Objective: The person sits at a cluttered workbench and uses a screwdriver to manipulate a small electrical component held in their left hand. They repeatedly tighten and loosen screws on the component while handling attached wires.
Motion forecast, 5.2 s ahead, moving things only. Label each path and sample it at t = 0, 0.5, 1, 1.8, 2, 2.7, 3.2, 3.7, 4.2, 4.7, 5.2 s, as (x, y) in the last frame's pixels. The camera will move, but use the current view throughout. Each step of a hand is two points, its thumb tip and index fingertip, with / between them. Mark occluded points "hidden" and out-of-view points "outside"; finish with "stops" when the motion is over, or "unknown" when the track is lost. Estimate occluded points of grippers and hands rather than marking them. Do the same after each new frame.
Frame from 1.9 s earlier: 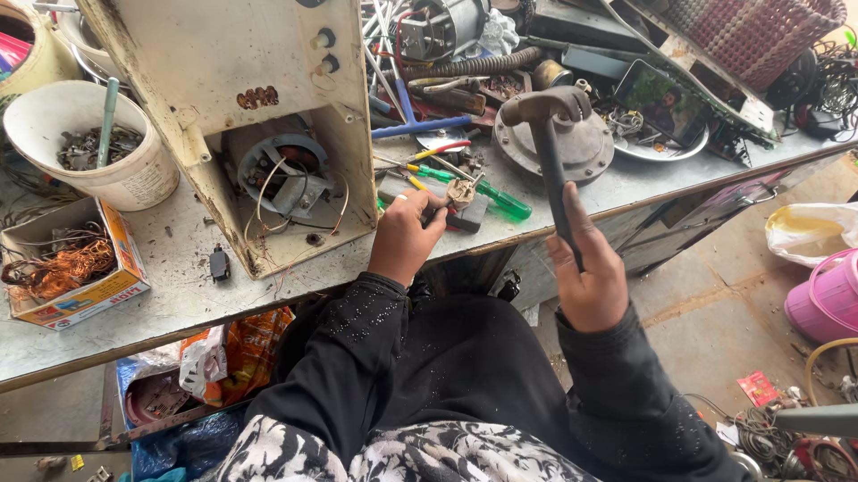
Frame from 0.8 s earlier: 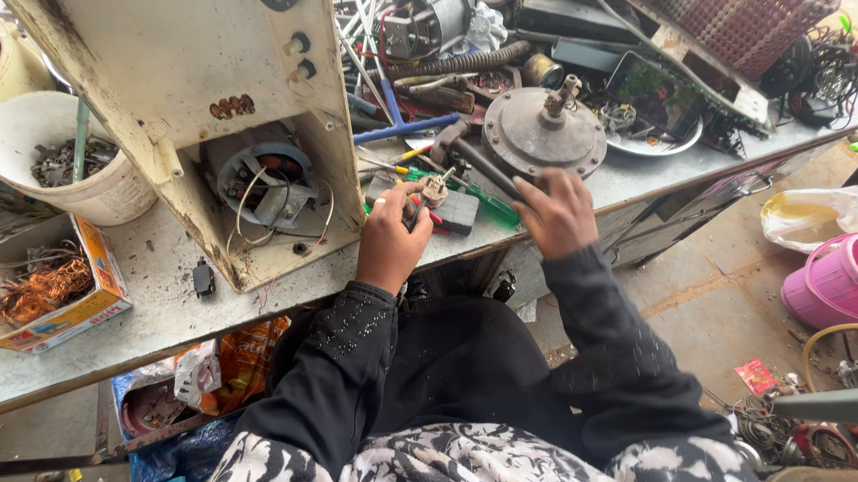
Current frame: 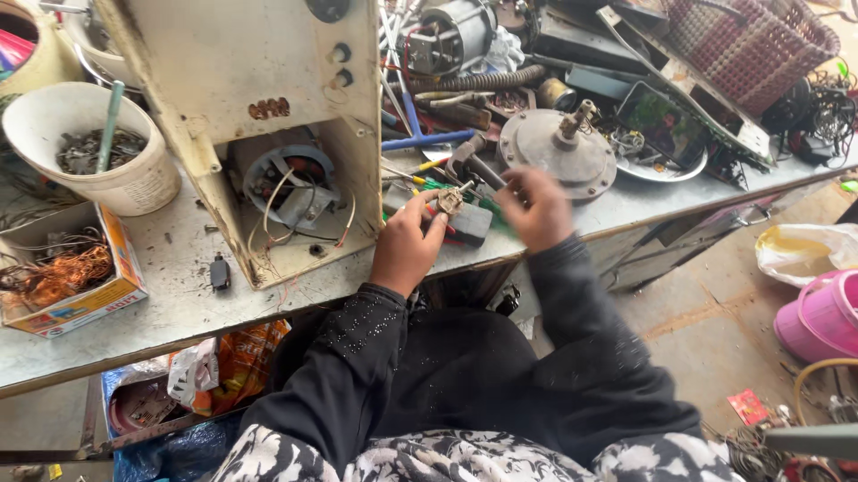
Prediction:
claw hammer with dark handle: (493, 179) (493, 179) (493, 179) (493, 179) (493, 179) (509, 191) (530, 174) (529, 200) (502, 222) (507, 212) (522, 179)
small rotary switch with metal shaft: (448, 202) (450, 204) (449, 205) (458, 208) (458, 210) (460, 215) (461, 217) (459, 215) (456, 216) stops
left hand: (445, 215)/(437, 191) (443, 219)/(438, 193) (450, 214)/(445, 189) (449, 205)/(441, 196) (471, 230)/(448, 196) (441, 220)/(445, 199) (463, 239)/(446, 237) (458, 236)/(442, 237) (458, 237)/(442, 237) (456, 235)/(440, 235) (458, 230)/(448, 216)
right hand: (499, 192)/(504, 172) (456, 223)/(461, 193) (458, 225)/(468, 197) (463, 230)/(471, 200) (464, 230)/(473, 197) (533, 216)/(533, 193) (546, 214)/(552, 181) (539, 268)/(539, 217) (532, 278)/(531, 233) (524, 268)/(528, 231) (547, 215)/(540, 182)

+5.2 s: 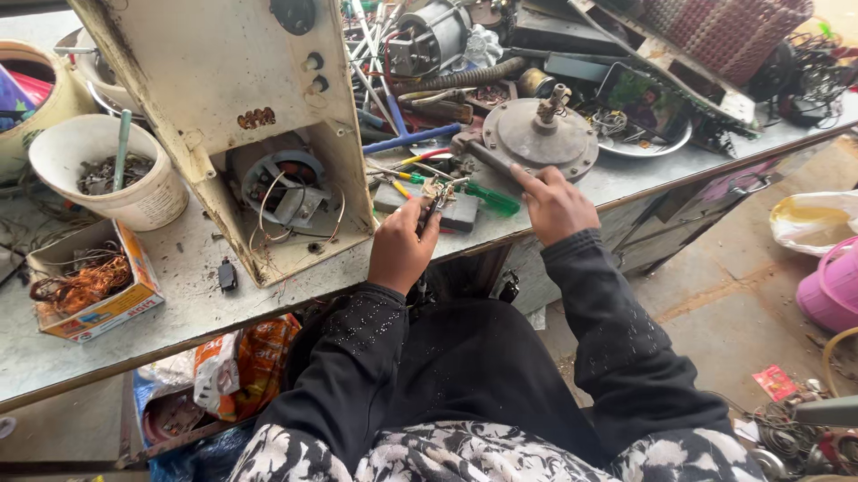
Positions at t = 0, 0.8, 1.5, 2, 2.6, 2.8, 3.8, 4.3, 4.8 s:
claw hammer with dark handle: (499, 163) (518, 197) stops
small rotary switch with metal shaft: (434, 195) (436, 197) (444, 297) (423, 304) (414, 309) (415, 313) (426, 312) (437, 307) (431, 306)
left hand: (439, 215)/(429, 203) (439, 215)/(430, 202) (460, 316)/(448, 271) (429, 314)/(434, 298) (417, 318)/(421, 299) (421, 320)/(426, 299) (429, 318)/(437, 312) stops
right hand: (524, 195)/(514, 164) (484, 203)/(479, 179) (460, 283)/(453, 272) (434, 322)/(438, 275) (448, 233)/(452, 208) (434, 201)/(447, 182) (465, 106)/(468, 81) (351, 165)/(345, 165) (403, 108)/(391, 93)

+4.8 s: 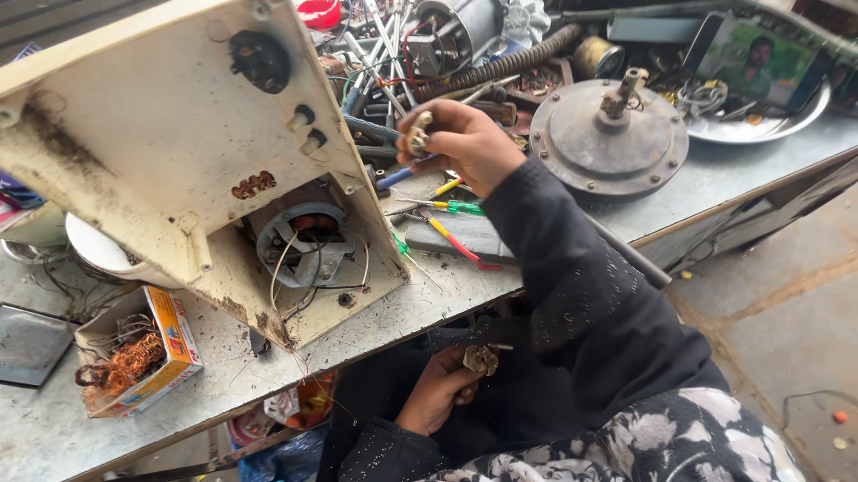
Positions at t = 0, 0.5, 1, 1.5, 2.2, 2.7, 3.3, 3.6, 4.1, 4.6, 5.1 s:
small rotary switch with metal shaft: (480, 359) (479, 360) (451, 375) (443, 432) (479, 466) (479, 427) (494, 432) (503, 472) (488, 474) outside (499, 481)
small beige and metal switch part: (420, 135) (462, 157) (516, 363) (485, 417) (518, 460) (497, 426) (514, 426) (523, 455) (519, 465) (521, 455) (522, 455)
left hand: (479, 370)/(488, 359) (480, 370)/(489, 357) (489, 391)/(491, 365) (487, 436)/(496, 413) (521, 479)/(528, 449) (497, 450)/(487, 416) (500, 450)/(499, 416) outside/(517, 445) (503, 475)/(511, 454) (505, 468)/(514, 452) (500, 461)/(506, 422)
right hand: (424, 144)/(406, 128) (464, 161)/(445, 129) (528, 365)/(517, 346) (517, 446)/(503, 407) outside/(534, 463) (511, 413)/(510, 400) (537, 423)/(520, 401) (544, 447)/(535, 430) (541, 465)/(531, 451) (534, 436)/(519, 428) (529, 481)/(515, 466)

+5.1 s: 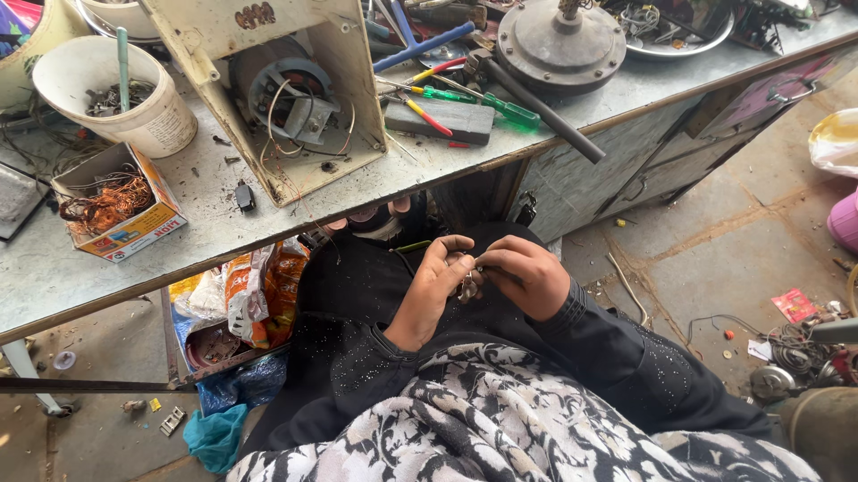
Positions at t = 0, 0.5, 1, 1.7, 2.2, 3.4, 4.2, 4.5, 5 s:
small rotary switch with metal shaft: (465, 278) (464, 258) (470, 267) (463, 256) (468, 245) (489, 264) (445, 240) (426, 230) (424, 231)
small beige and metal switch part: (484, 261) (485, 259) (487, 251) (482, 252) (490, 244) hidden hidden (442, 242) hidden
green-handled screwdriver: (397, 143) (397, 143) (397, 143) (397, 143) (397, 143) (397, 143) (394, 132) (393, 128) (467, 160)
left hand: (467, 260)/(471, 243) (460, 259)/(472, 239) (457, 252)/(476, 249) (449, 246)/(465, 244) (471, 261)/(474, 235) (480, 269)/(484, 260) (440, 238)/(447, 229) (425, 235)/(430, 210) (404, 221)/(424, 195)
right hand: (489, 275)/(479, 259) (494, 265)/(492, 251) (495, 253)/(496, 236) (488, 266)/(479, 244) (496, 256)/(487, 237) (500, 250)/(485, 254) (435, 174)/(440, 162) (398, 134)/(406, 127) (513, 115)/(509, 105)

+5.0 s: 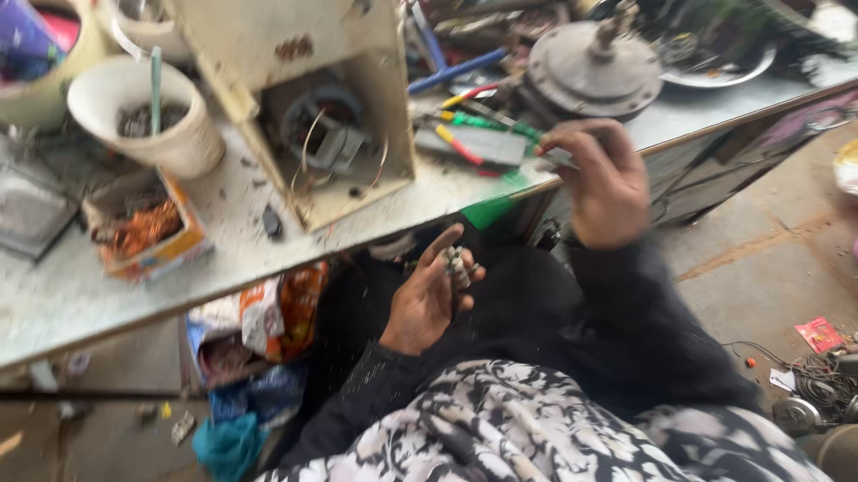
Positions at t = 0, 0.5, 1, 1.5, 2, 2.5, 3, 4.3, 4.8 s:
small rotary switch with metal shaft: (456, 268) (463, 273) (479, 304) (483, 309) (496, 307) (494, 302) (489, 301) (454, 276) (343, 315)
green-handled screwdriver: (507, 204) (497, 363) (529, 341) (529, 337) (528, 326) (524, 315) (528, 319) hidden (529, 132)
green screwdriver with yellow collar: (454, 118) (454, 118) (454, 118) (454, 118) (454, 118) (454, 118) (454, 118) (474, 58) (485, 273)
left hand: (436, 258)/(456, 230) (442, 265)/(466, 240) (466, 301)/(481, 264) (472, 305)/(491, 281) (487, 304)/(507, 282) (484, 300)/(500, 280) (474, 291)/(499, 281) (443, 280)/(458, 256) (339, 344)/(337, 280)
right hand: (563, 167)/(557, 153) (511, 394)/(482, 369) (559, 353)/(525, 331) (556, 361)/(533, 334) (569, 352)/(544, 333) (571, 353)/(554, 322) (542, 347)/(534, 321) (461, 43)/(466, 18) (482, 305)/(483, 272)

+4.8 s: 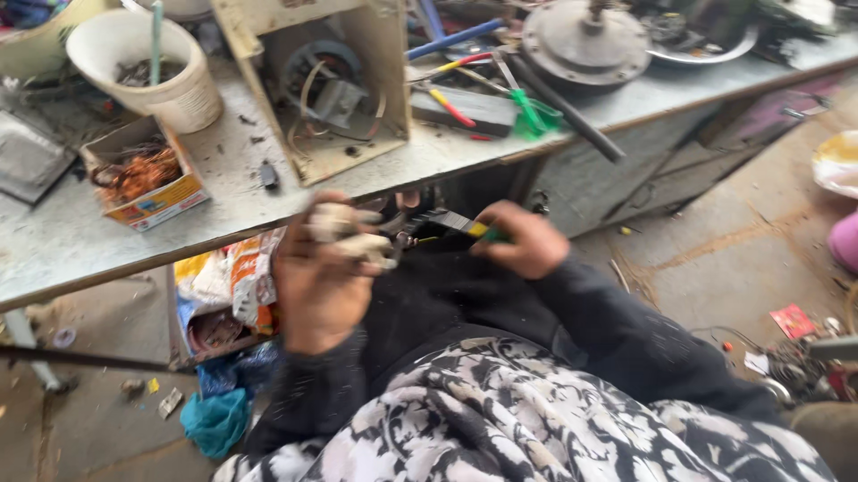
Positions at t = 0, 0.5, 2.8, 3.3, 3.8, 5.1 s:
small rotary switch with metal shaft: (342, 230) hidden hidden hidden (504, 303) (491, 271)
green screwdriver with yellow collar: (476, 230) (510, 203) (455, 169) (580, 234) (587, 313) (546, 301)
grey power cable: hidden (211, 346) (339, 197) (543, 211) (485, 168) (485, 168)
left hand: (338, 253)/(337, 201) outside unknown
right hand: (473, 252)/(475, 220) (513, 209)/(515, 202) (422, 178)/(400, 175) (566, 251)/(568, 215) (608, 342)/(569, 298) (574, 303)/(536, 302)

